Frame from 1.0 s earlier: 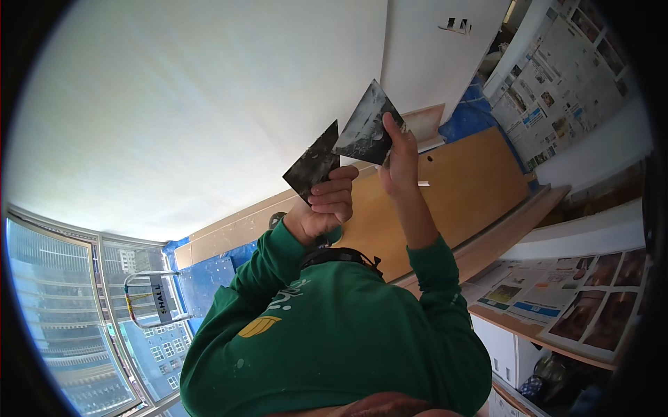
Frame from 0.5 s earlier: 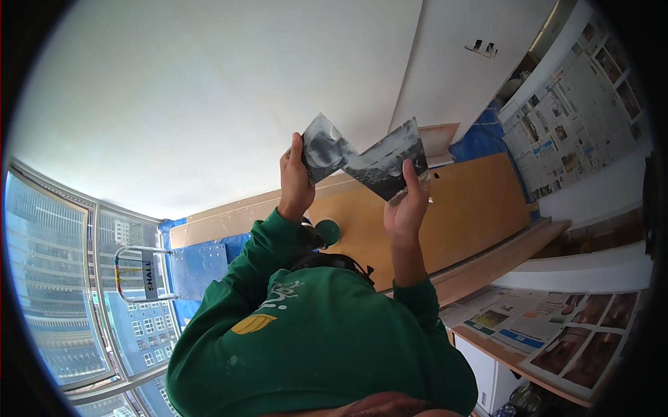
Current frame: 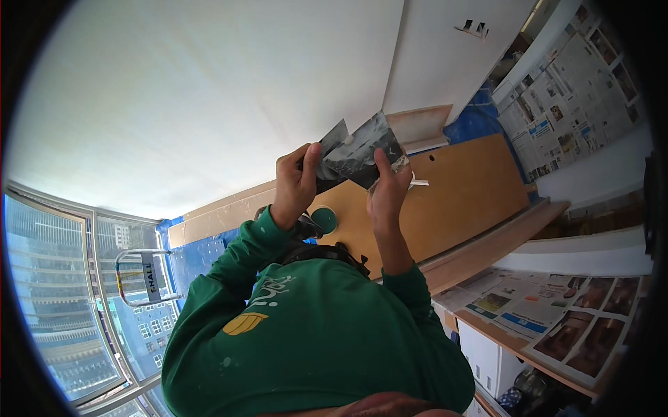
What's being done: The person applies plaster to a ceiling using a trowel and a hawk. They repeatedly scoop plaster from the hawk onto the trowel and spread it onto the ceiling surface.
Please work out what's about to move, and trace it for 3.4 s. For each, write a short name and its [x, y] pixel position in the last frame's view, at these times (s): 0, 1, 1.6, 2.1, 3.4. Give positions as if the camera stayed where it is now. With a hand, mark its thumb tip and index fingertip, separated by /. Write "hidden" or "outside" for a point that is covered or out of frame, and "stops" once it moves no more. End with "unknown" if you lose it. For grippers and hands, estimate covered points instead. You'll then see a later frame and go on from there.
metal putty scraper blade: [331, 144] [298, 133] [357, 141] [354, 168] [361, 165]
metal putty scraper blade: [367, 152] [319, 157] [364, 160] [411, 170] [384, 163]
left hand: [314, 143]/[314, 165] [280, 119]/[296, 125] [350, 127]/[352, 137] [351, 156]/[348, 165] [355, 152]/[360, 161]
right hand: [379, 150]/[385, 138] [324, 157]/[323, 142] [361, 176]/[368, 155] [408, 173]/[413, 167] [388, 169]/[388, 170]

